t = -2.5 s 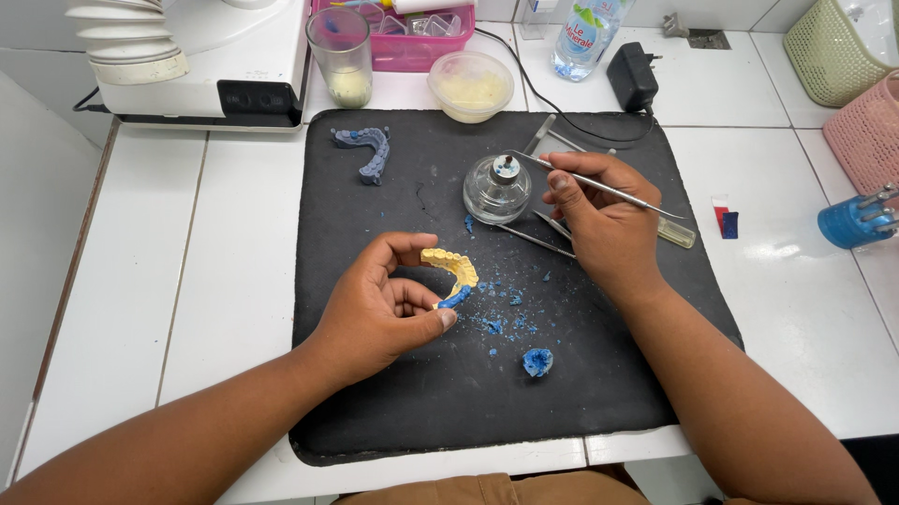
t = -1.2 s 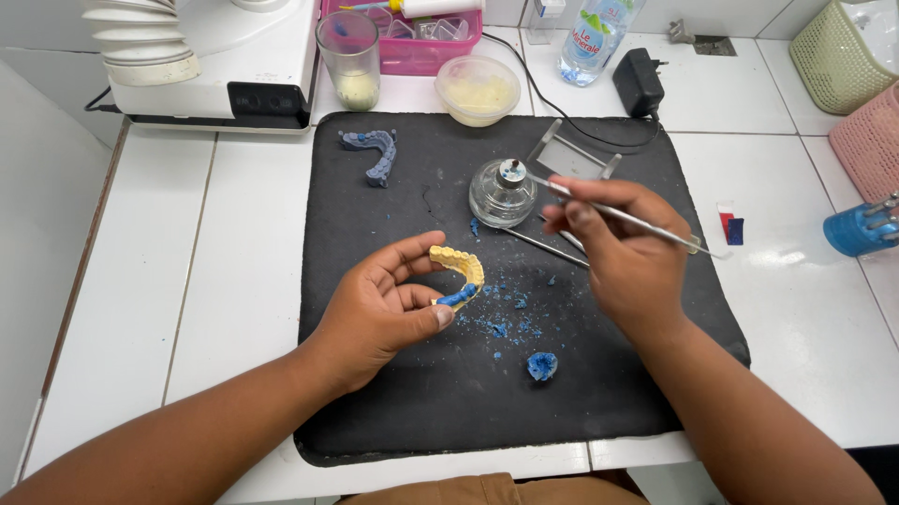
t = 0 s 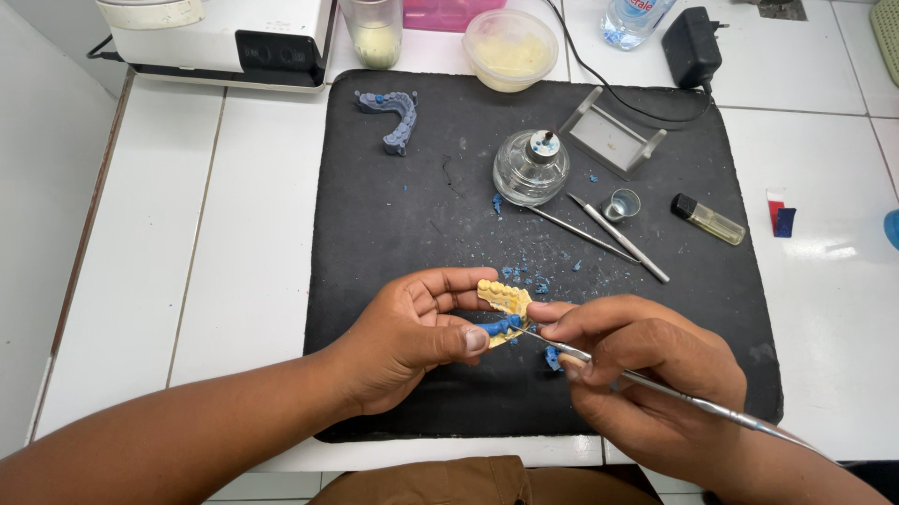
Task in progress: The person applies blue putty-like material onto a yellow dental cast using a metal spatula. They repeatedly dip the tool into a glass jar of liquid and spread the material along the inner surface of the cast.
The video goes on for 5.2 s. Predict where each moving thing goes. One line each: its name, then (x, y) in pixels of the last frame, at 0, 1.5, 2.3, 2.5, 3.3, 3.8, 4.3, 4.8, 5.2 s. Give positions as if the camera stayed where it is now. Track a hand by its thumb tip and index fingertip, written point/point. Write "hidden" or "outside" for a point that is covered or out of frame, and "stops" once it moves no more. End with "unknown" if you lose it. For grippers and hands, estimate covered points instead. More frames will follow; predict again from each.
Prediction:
yellow dental cast with blue wax: (511, 309) (512, 311) (511, 311) (511, 311) (475, 260) (480, 263) (482, 266) stops
double-ended metal dental spatula: (671, 393) (669, 399) (666, 402) (666, 402) (633, 252) (623, 259) (620, 262) (617, 267) (625, 257)
left hand: (481, 331)/(492, 279) (480, 334)/(493, 281) (480, 334)/(491, 281) (481, 336)/(492, 282) (466, 322)/(431, 236) (470, 322)/(440, 238) (473, 325)/(445, 240) stops
right hand: (563, 372)/(593, 373) (559, 375)/(590, 376) (557, 377)/(586, 378) (558, 377)/(587, 381) (571, 266)/(582, 264) (570, 270)/(576, 268) (566, 272)/(574, 267) (564, 275)/(568, 270) (570, 273)/(581, 271)

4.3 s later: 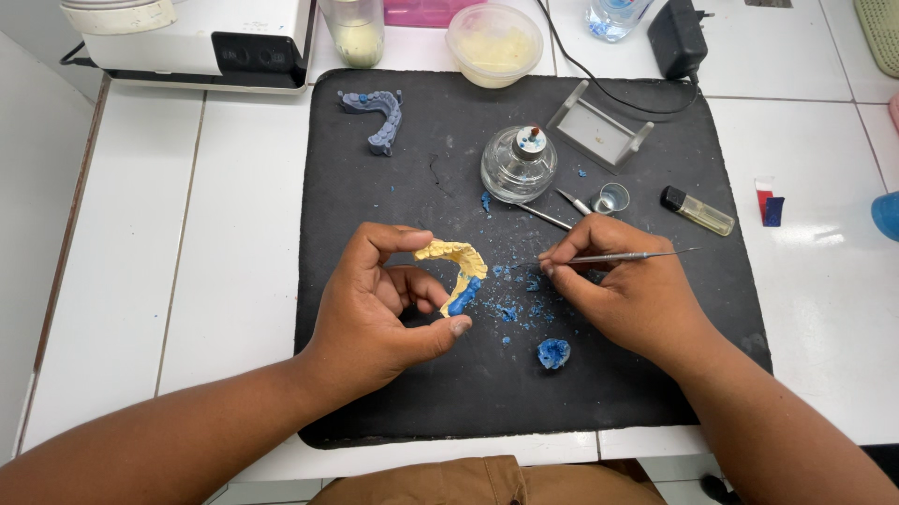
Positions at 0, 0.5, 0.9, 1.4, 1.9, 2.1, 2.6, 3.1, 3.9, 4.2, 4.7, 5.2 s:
double-ended metal dental spatula: (607, 258) (604, 263) (611, 252) (662, 199) (629, 168) (634, 167) (636, 169) (634, 173) (690, 248) (669, 307) (660, 298) (650, 292)
right hand: (554, 269)/(561, 264) (551, 273)/(555, 268) (558, 270)/(568, 268) (609, 194)/(614, 182) (583, 156)/(584, 145) (592, 154)/(591, 144) (588, 156)/(588, 148) (588, 160)/(585, 152) (616, 270)/(612, 265) (634, 340)/(609, 338) (624, 336)/(594, 331) (611, 329)/(592, 323)

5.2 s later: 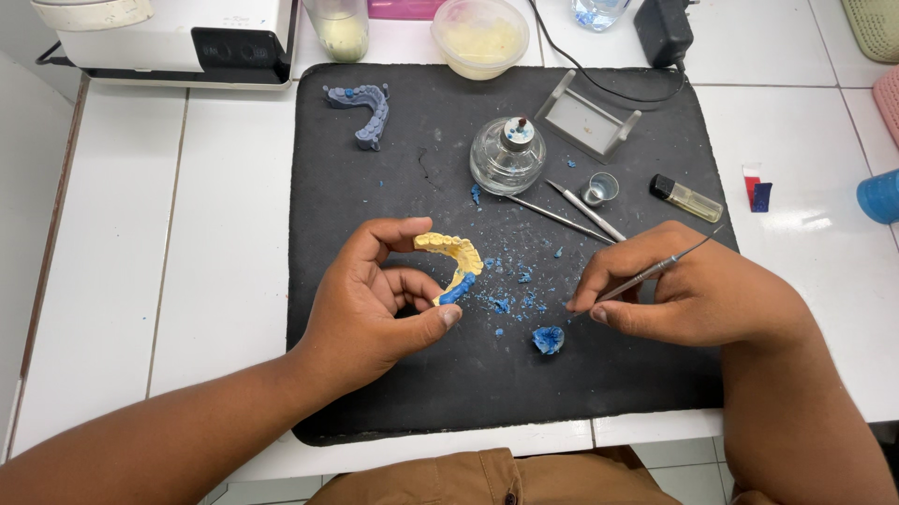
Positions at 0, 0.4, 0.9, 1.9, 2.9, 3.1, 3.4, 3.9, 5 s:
yellow dental cast with blue wax: (465, 261) (465, 260) (468, 263) (466, 266) (478, 295) (480, 297) stops
double-ended metal dental spatula: (639, 278) (628, 281) (680, 173) (612, 155) (633, 349) (634, 354) stops
left hand: (452, 311)/(431, 229) (449, 311)/(431, 230) (454, 313)/(435, 233) (451, 318)/(434, 232) (451, 321)/(457, 268) (455, 324)/(460, 271) (456, 326)/(462, 270) stops
right hand: (602, 316)/(584, 311) (599, 318)/(584, 312) (615, 184)/(619, 177) (577, 153)/(564, 135) (549, 341)/(580, 342) (546, 344)/(583, 349) stops

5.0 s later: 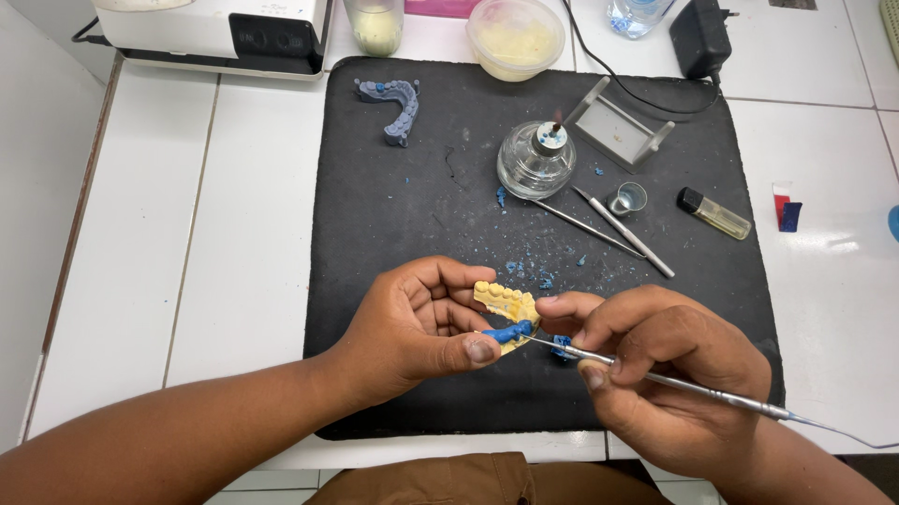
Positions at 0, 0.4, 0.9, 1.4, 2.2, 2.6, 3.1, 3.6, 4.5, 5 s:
yellow dental cast with blue wax: (514, 311) (515, 312) (516, 313) (508, 288) (498, 267) (501, 269) (502, 269) (503, 269) (504, 275) (505, 276)
double-ended metal dental spatula: (685, 386) (688, 386) (688, 390) (709, 305) (649, 273) (647, 278) (645, 276) (680, 270) (662, 247) (677, 247)
left hand: (489, 343)/(494, 282) (489, 343)/(494, 284) (493, 348)/(496, 283) (486, 347)/(471, 252) (479, 321)/(470, 228) (481, 324)/(473, 231) stops
right hand: (586, 365)/(625, 378) (588, 367)/(624, 379) (590, 369)/(626, 381) (636, 291)/(662, 294) (590, 296)/(608, 292) (588, 302)/(607, 298) (589, 304)/(605, 297) (606, 288)/(623, 283) (604, 275)/(628, 284) (626, 276)/(636, 277)

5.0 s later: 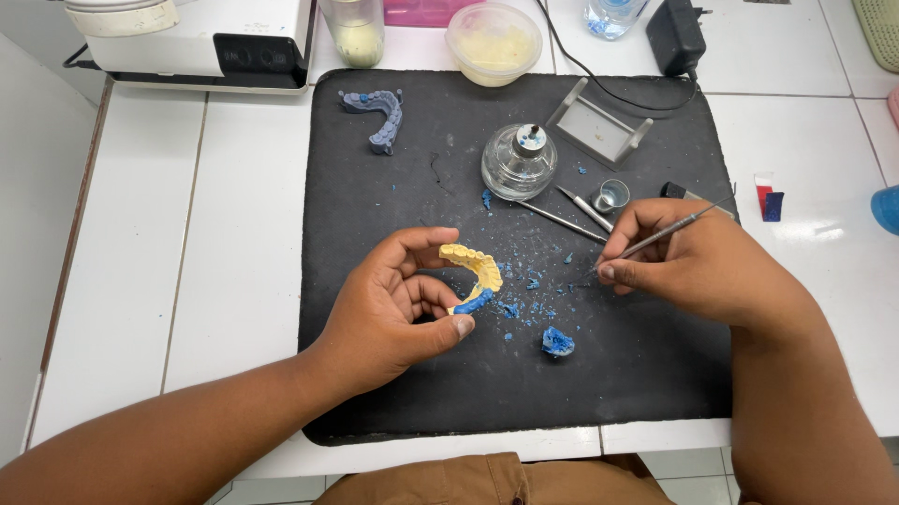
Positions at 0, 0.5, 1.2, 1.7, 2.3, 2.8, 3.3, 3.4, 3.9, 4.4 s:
double-ended metal dental spatula: (653, 237) (649, 224) (631, 216) (638, 160) (635, 158) (685, 202) (682, 286) (685, 286) (702, 169) (637, 159)
right hand: (607, 268)/(616, 268) (603, 249)/(608, 247) (586, 239)/(599, 239) (597, 148)/(589, 132) (599, 144)/(586, 131) (647, 200)/(627, 201) (624, 327)/(607, 317) (627, 329)/(610, 318) (650, 167)/(652, 157) (594, 151)/(594, 135)

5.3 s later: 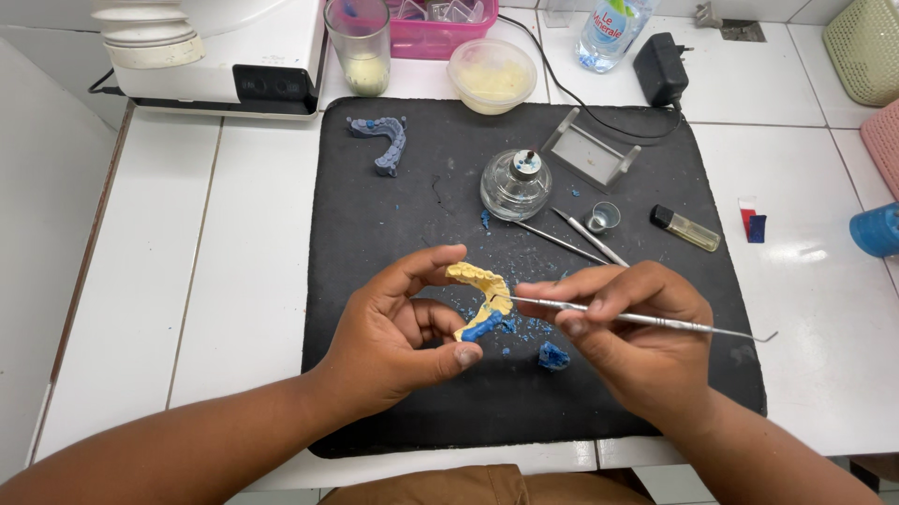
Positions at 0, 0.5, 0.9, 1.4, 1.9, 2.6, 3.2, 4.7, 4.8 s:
yellow dental cast with blue wax: (493, 296) (494, 317) (496, 323) (496, 322) (497, 321) (496, 309) (469, 266) (478, 273) (478, 273)
double-ended metal dental spatula: (635, 318) (643, 364) (646, 380) (643, 385) (645, 379) (668, 341) (610, 242) (617, 237) (620, 236)
left hand: (467, 351)/(464, 254) (475, 380)/(478, 275) (473, 389)/(479, 286) (472, 389)/(478, 288) (474, 390)/(480, 288) (474, 375)/(477, 271) (453, 311)/(440, 224) (459, 319)/(451, 233) (460, 320)/(452, 233)
right hand: (579, 322)/(596, 315) (569, 362)/(597, 363) (562, 379)/(593, 378) (558, 384)/(587, 382) (557, 377)/(589, 379) (595, 344)/(622, 338) (564, 253)/(570, 249) (584, 248)/(590, 253) (588, 249)/(594, 253)

